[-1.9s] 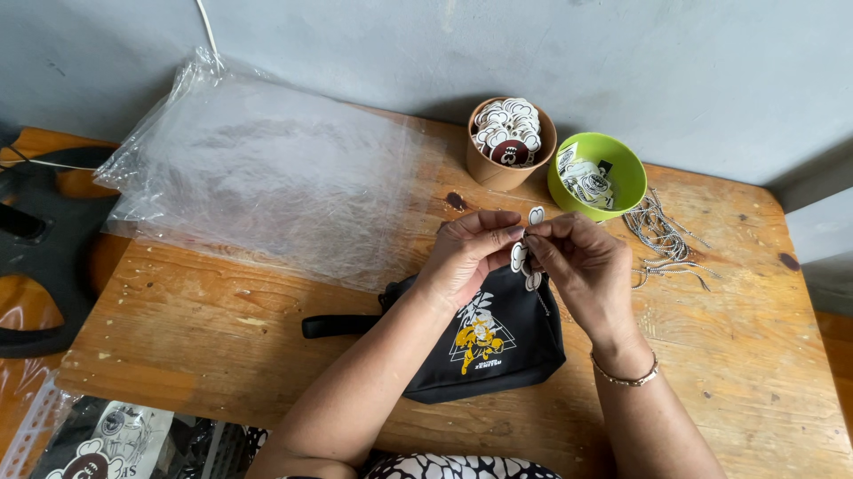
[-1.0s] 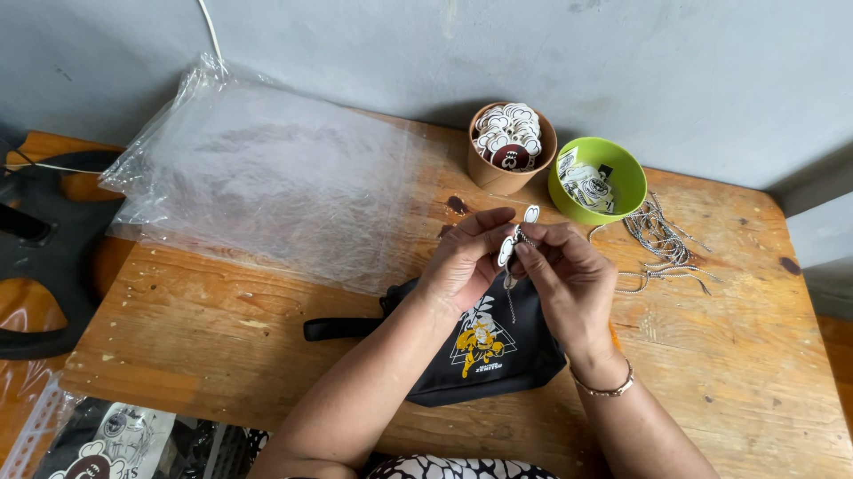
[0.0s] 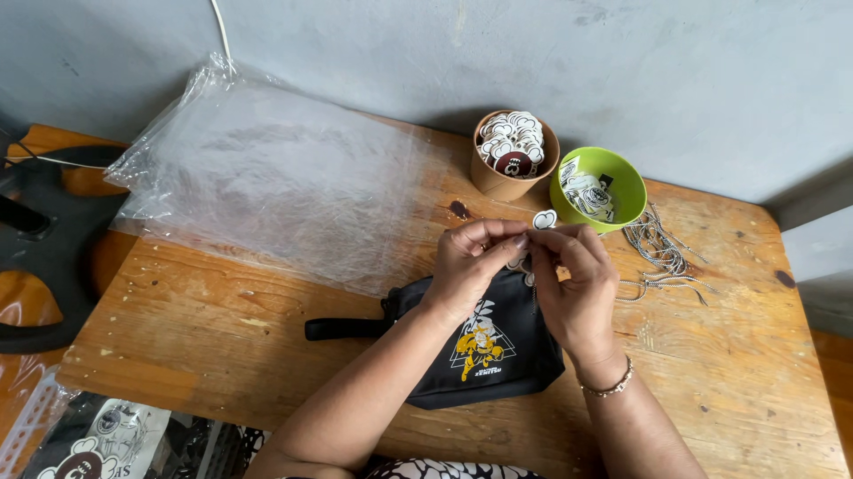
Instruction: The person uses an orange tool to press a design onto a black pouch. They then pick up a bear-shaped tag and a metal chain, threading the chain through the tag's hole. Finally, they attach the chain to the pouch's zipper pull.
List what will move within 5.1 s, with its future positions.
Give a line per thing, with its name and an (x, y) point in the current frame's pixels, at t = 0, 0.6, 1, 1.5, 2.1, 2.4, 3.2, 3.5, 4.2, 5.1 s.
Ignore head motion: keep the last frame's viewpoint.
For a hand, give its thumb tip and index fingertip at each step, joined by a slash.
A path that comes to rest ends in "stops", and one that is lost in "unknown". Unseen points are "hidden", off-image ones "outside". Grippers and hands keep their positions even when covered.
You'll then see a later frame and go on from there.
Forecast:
bear-shaped paper tag: (532, 249) (535, 260) (535, 268) (527, 276) (529, 270) (529, 266) (531, 247) (525, 252) (525, 259) (516, 267)
thin gray chain cord: (528, 239) (532, 289) (528, 283) (524, 286) (531, 278) (525, 279) (544, 246) (536, 242) (530, 245) (521, 249)
left hand: (534, 242)/(530, 223) (522, 249)/(524, 217) (530, 252)/(529, 217) (544, 245)/(542, 246) (531, 238)/(531, 241) (530, 232)/(532, 241) (517, 240)/(519, 223) (516, 239)/(518, 220) (522, 244)/(525, 226) (518, 244)/(523, 229)
right hand: (533, 241)/(530, 232) (535, 243)/(539, 235) (544, 251)/(546, 241) (536, 257)/(538, 247) (532, 254)/(535, 248) (537, 250)/(538, 247) (548, 242)/(550, 239) (544, 243)/(541, 235) (539, 239)/(540, 239) (526, 246)/(533, 251)

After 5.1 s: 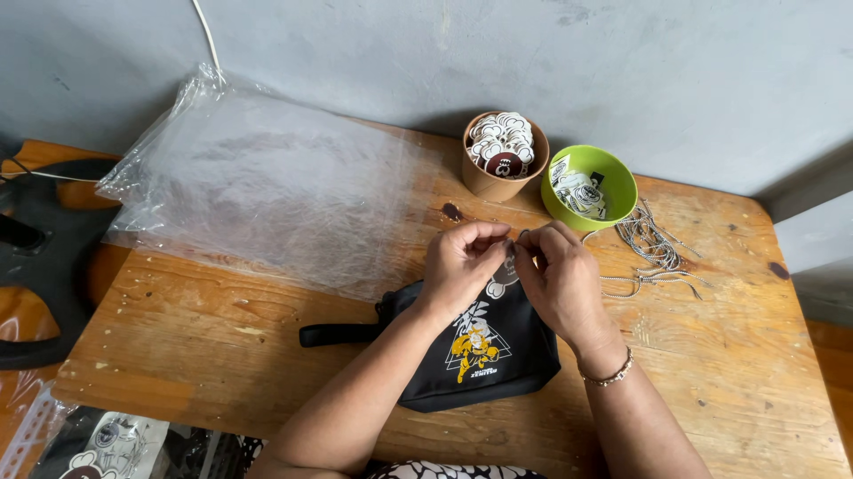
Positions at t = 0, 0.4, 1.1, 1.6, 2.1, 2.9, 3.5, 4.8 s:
left hand: (509, 244)/(513, 229) (514, 250)/(516, 229) (505, 248)/(513, 227) (507, 245)/(520, 230) (513, 250)/(523, 231) (525, 259)/(521, 235) (516, 250)/(517, 233) (511, 247)/(512, 227)

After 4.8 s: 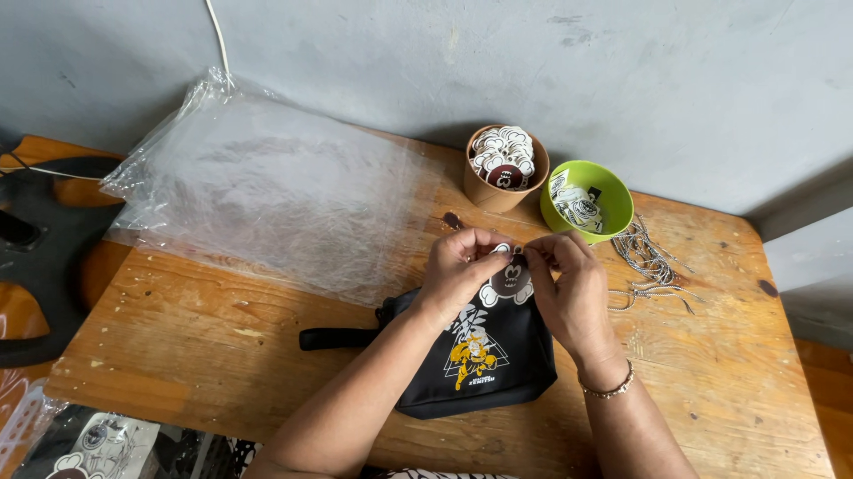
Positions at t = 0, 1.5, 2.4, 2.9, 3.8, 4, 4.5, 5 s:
bear-shaped paper tag: (509, 275) (509, 278) (510, 280) (510, 277) (520, 299) (521, 299) (519, 294) (525, 311)
thin gray chain cord: (518, 251) (518, 255) (517, 255) (520, 260) (539, 309) (541, 308) (537, 303) (508, 263)
left hand: (512, 256)/(514, 237) (516, 257)/(519, 243) (515, 252)/(516, 236) (520, 258)/(521, 243) (535, 266)/(536, 261) (537, 268)/(538, 262) (537, 264)/(538, 264) (505, 238)/(505, 253)
right hand: (530, 249)/(531, 252) (526, 258)/(528, 255) (522, 252)/(522, 247) (525, 259)/(531, 255) (531, 272)/(533, 263) (531, 272)/(535, 262) (529, 266)/(533, 257) (515, 285)/(513, 273)

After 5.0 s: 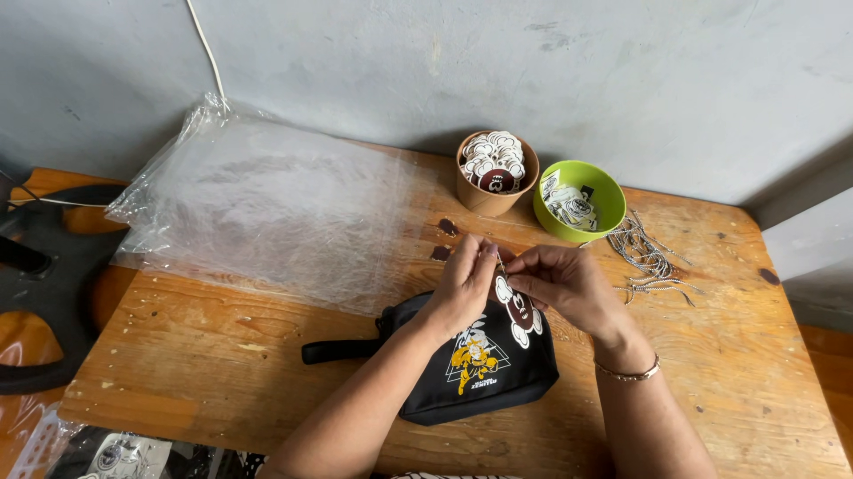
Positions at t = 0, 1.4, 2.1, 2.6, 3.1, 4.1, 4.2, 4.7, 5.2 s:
bear-shaped paper tag: (520, 311) (507, 302) (510, 314) (512, 318) (504, 323) (499, 310) (502, 311) (510, 328) (501, 327)
thin gray chain cord: (501, 265) (496, 272) (495, 270) (494, 286) (494, 277) (496, 272) (493, 267) (490, 279) (486, 278)
left hand: (496, 241)/(498, 256) (488, 252)/(507, 245) (495, 265)/(518, 258) (491, 272)/(514, 262) (493, 267)/(513, 266) (483, 260)/(502, 254) (480, 259)/(500, 253) (497, 283)/(508, 284) (488, 288)/(483, 306)
right hand: (509, 286)/(507, 275) (516, 278)/(503, 274) (512, 274)/(503, 269) (497, 292)/(490, 276) (504, 306)/(499, 285) (498, 291)/(503, 284) (506, 295)/(502, 282) (496, 289)/(496, 292) (488, 283)/(486, 286)

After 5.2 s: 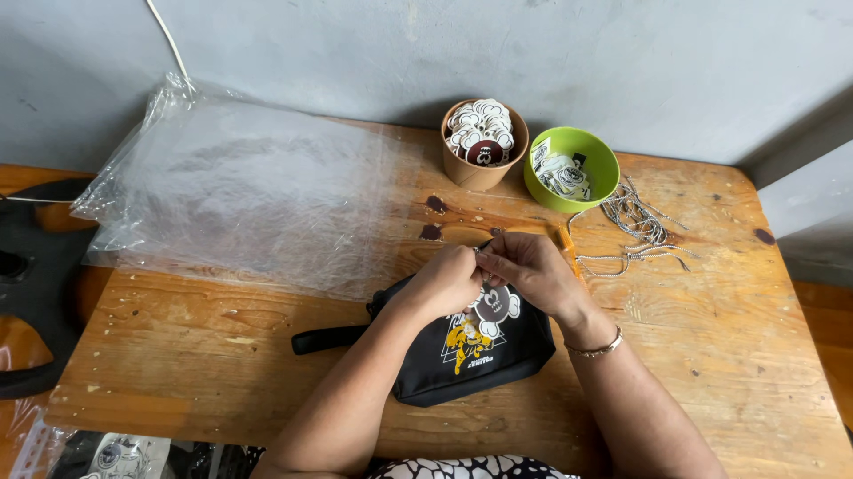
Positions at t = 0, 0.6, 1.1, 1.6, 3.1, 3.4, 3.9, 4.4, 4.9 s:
bear-shaped paper tag: (494, 305) (506, 289) (524, 320) (586, 344) (476, 313) (475, 311) (477, 316) (479, 315) (481, 310)
thin gray chain cord: (477, 255) (507, 248) (518, 265) (577, 289) (477, 267) (481, 271) (486, 269) (478, 276) (482, 265)
left hand: (479, 266)/(476, 284) (494, 243)/(497, 266) (516, 242)/(536, 235) (485, 272)/(475, 242) (466, 255)/(463, 249) (479, 253)/(483, 243) (489, 253)/(483, 253) (473, 254)/(471, 266) (480, 242)/(479, 242)
right hand: (479, 261)/(477, 264) (506, 253)/(507, 254) (510, 256)/(510, 263) (606, 311)/(607, 325) (480, 276)/(483, 271) (479, 279)/(482, 273) (480, 279)/(486, 276) (483, 285)/(487, 281) (486, 274)/(489, 271)

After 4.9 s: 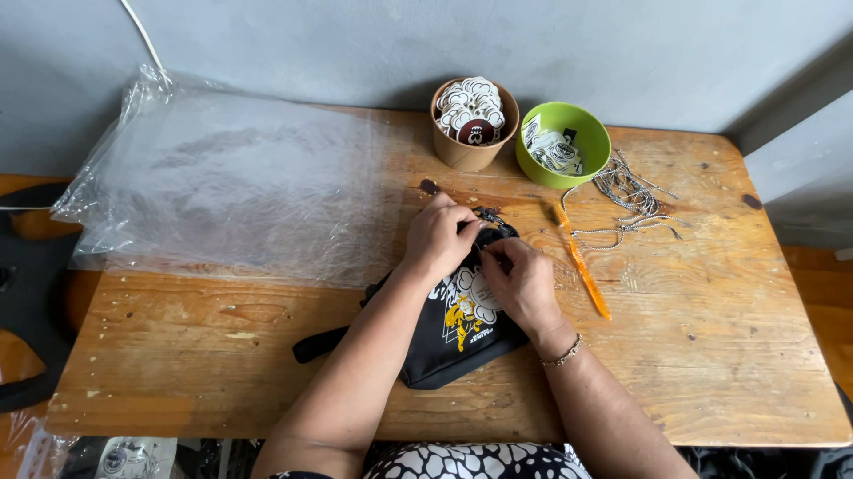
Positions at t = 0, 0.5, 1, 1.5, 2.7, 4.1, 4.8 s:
bear-shaped paper tag: (481, 291) (486, 280) (489, 279) (488, 277) (491, 277) stops
thin gray chain cord: (480, 247) (482, 233) stops
left hand: (477, 224)/(476, 225) (482, 231)/(483, 238) (480, 229)/(473, 243) (480, 239)/(480, 242) (478, 231)/(483, 229) stops
right hand: (484, 256)/(487, 252) (490, 237)/(488, 232) (489, 231)/(489, 229) (495, 230)/(493, 229) (489, 233)/(484, 223) (487, 239)/(487, 233) (483, 235)/(483, 234)

